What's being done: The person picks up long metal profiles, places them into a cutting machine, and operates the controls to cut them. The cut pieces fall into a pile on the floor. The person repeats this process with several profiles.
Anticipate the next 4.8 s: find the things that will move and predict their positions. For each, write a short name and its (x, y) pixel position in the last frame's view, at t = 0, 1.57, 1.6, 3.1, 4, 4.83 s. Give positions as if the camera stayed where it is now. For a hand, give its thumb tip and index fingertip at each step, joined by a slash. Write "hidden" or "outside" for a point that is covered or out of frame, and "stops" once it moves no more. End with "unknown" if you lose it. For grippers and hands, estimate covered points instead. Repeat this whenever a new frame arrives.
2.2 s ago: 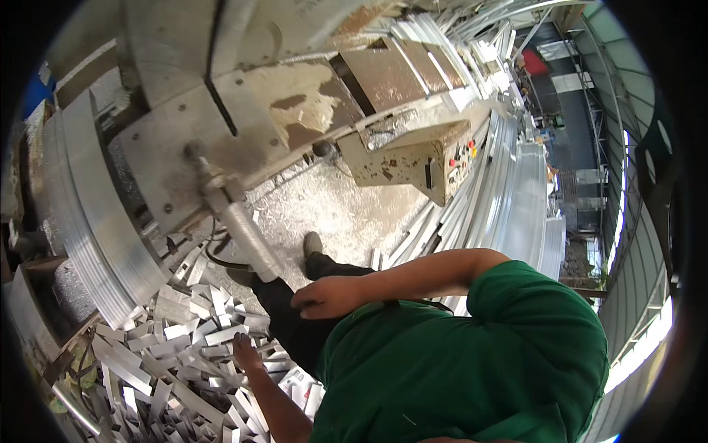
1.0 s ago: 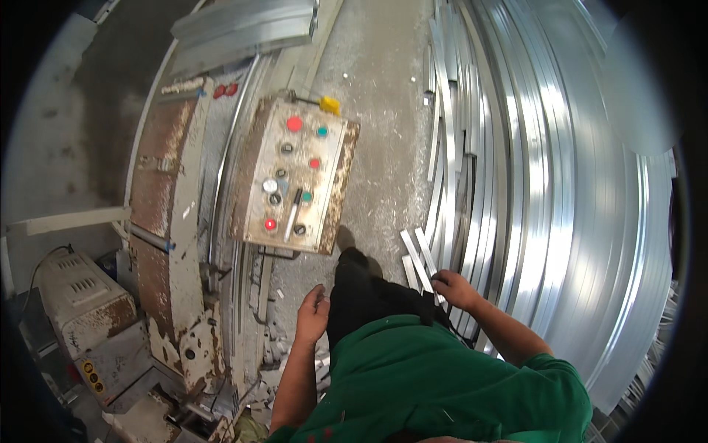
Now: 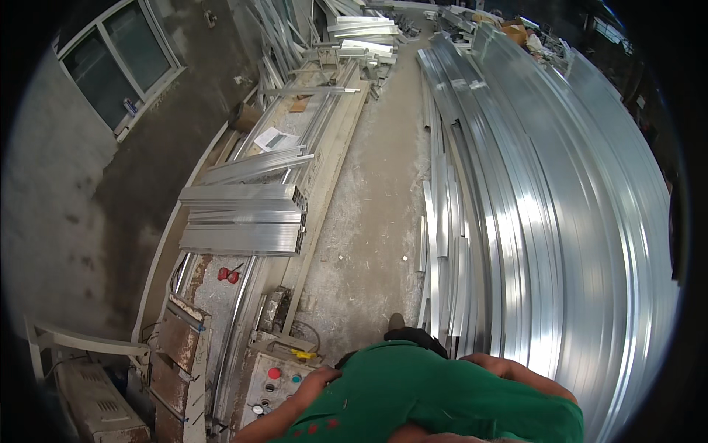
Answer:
left hand: (338, 382)/(342, 373) (287, 263)/(295, 265) (283, 261)/(291, 263) (286, 317)/(290, 322) stops
right hand: (460, 375)/(452, 368) (349, 211)/(358, 223) (348, 205)/(357, 217) (422, 263)/(425, 270) (392, 240)/(396, 247) (391, 238)/(395, 245)

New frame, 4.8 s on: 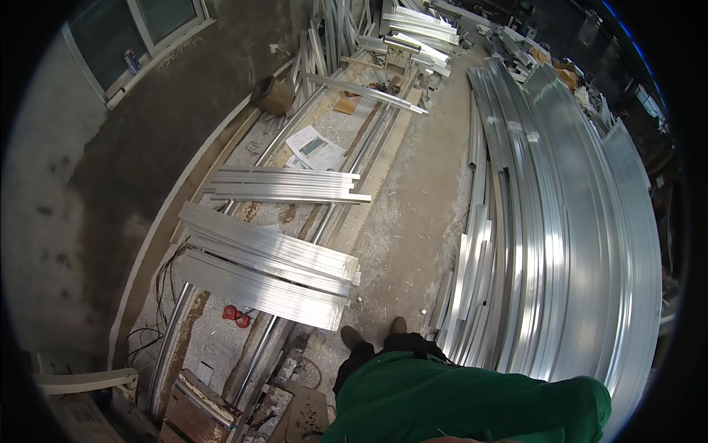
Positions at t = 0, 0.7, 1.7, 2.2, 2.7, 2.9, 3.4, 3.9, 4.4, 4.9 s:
left hand: (316, 393)/(317, 392) (318, 396)/(318, 394) (321, 402)/(320, 398) (319, 405)/(318, 401) (265, 373)/(258, 361) (279, 335)/(270, 313) (336, 359)/(330, 354) (354, 369)/(350, 369) (315, 326)/(309, 332) (310, 321)/(308, 321)
right hand: (448, 339)/(446, 341) (448, 337)/(446, 338) (452, 341)/(450, 342) (460, 354)/(457, 356) (449, 282)/(448, 278) (402, 273)/(397, 264) (400, 314)/(393, 309) (383, 307)/(378, 304) (356, 293)/(356, 302) (349, 304)/(342, 312)

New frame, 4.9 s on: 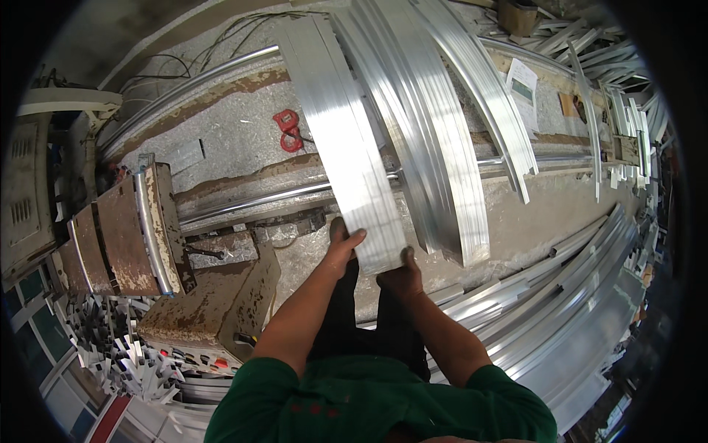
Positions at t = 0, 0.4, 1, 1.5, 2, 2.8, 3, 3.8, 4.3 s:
bundle of aluminium square tubes: (344, 135) (331, 139) (345, 192) (342, 178) (340, 178) (185, 167) (125, 348) outside outside
left hand: (365, 232)/(355, 218) (335, 202)/(330, 197) (377, 265)/(377, 253) (345, 200)/(366, 204) (347, 201)/(367, 201) (342, 383)/(346, 302) outside/(280, 410) outside outside
right hand: (409, 252)/(390, 245) (380, 242)/(389, 222) (403, 295)/(405, 272) (382, 228)/(380, 226) (382, 226)/(377, 221) (410, 422)/(434, 301) outside/(357, 440) outside outside

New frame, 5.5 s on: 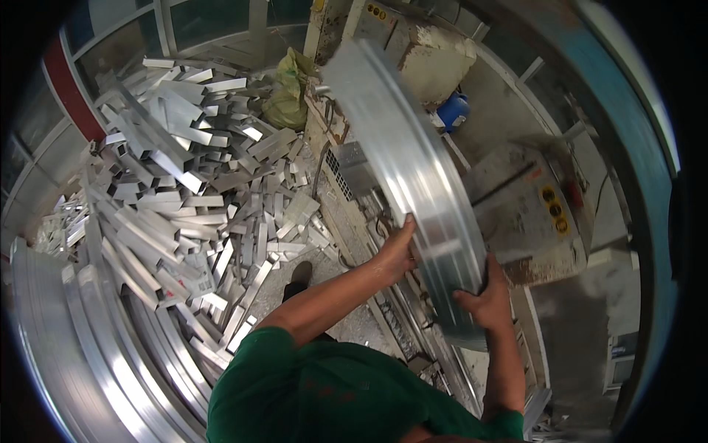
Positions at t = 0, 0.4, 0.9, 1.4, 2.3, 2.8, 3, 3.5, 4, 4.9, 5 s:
bundle of aluminium square tubes: (420, 194) (420, 122) (414, 126) (422, 120) (428, 143) (411, 127) (415, 128) (413, 126) (414, 129) (420, 139) (422, 142)
left hand: (410, 214)/(429, 224) (416, 138)/(440, 149) (417, 154)/(428, 169) (358, 60)/(359, 60) (359, 54)/(360, 62) (359, 60)/(363, 71) (364, 58)/(363, 71) (348, 59)/(356, 74) (358, 65)/(357, 76) (359, 64)/(358, 72) (352, 60)/(352, 67)
right hand: (461, 296)/(484, 259) (457, 179)/(471, 153) (452, 185)/(464, 154) (512, 243)/(513, 244) (494, 224)/(482, 226) (497, 239)/(485, 230) (497, 237)/(485, 228) (495, 242)/(485, 231) (495, 243)/(486, 236) (491, 250)/(485, 242) (487, 242)/(484, 235)

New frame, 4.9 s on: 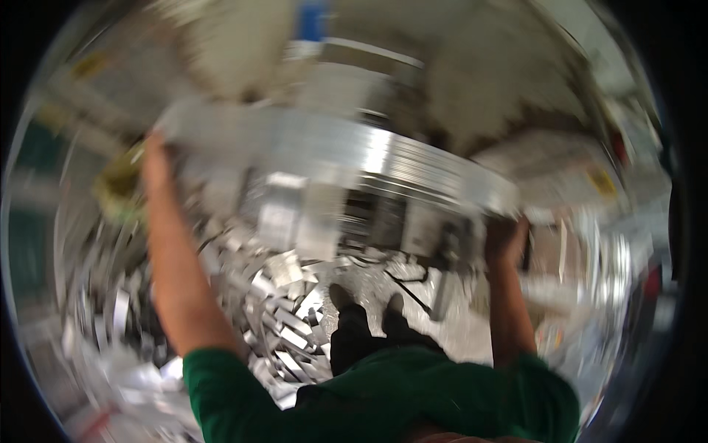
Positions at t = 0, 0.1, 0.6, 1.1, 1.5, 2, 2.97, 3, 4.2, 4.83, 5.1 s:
bundle of aluminium square tubes: (343, 152) (340, 156) (341, 165) (342, 164) (335, 159) (344, 143) (340, 134) (342, 135) (339, 144) (328, 117) (346, 107)
left hand: (157, 129)/(167, 127) (144, 136)/(155, 132) (145, 131)/(156, 127) (146, 127)/(152, 128) (141, 121)/(138, 126) (332, 171)/(330, 117) (323, 151)/(329, 121) (323, 151)/(329, 121) (321, 162)/(330, 119) (201, 248)/(170, 227) (208, 249)/(186, 231)
right hand: (520, 213)/(504, 197) (514, 212)/(502, 196) (516, 207)/(505, 186) (505, 205)/(502, 188) (520, 203)/(500, 184) (519, 205)/(500, 190) (513, 197)/(492, 181) (512, 197)/(491, 182) (485, 226)/(494, 187) (392, 173)/(379, 111) (411, 178)/(396, 115)

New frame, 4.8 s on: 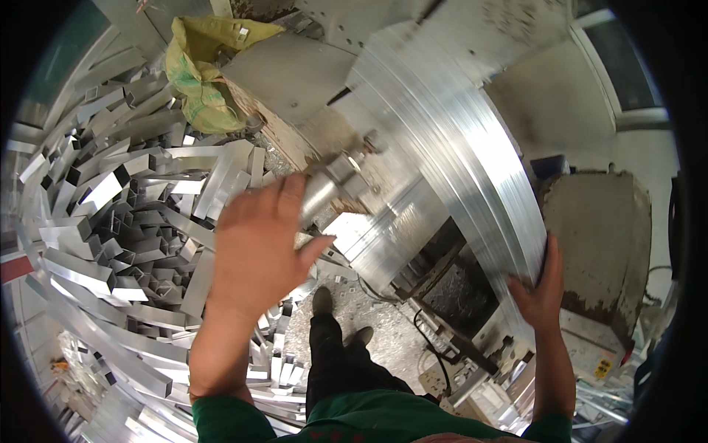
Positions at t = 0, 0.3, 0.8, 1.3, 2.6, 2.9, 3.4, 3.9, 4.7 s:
bundle of aluminium square tubes: (470, 166) (489, 171) (503, 197) (465, 204) (461, 197) (461, 197) (461, 197) (461, 197) (448, 175)
small flat metal spacer: hidden hidden hidden hidden (596, 407) (532, 336) (521, 334) (521, 336) hidden
left hand: (318, 230)/(299, 170) (322, 234)/(310, 189) (324, 237)/(322, 204) (312, 241)/(314, 212) (260, 181)/(258, 149) (276, 184)/(271, 149) (272, 182)/(266, 149) (288, 198)/(284, 162) unknown
right hand: (517, 282)/(553, 235) (523, 295)/(555, 246) (518, 300)/(560, 257) (512, 306)/(551, 255) (594, 404)/(601, 403) (529, 354)/(535, 350) (530, 347)/(534, 340) (531, 344)/(546, 340) (506, 266)/(536, 219)

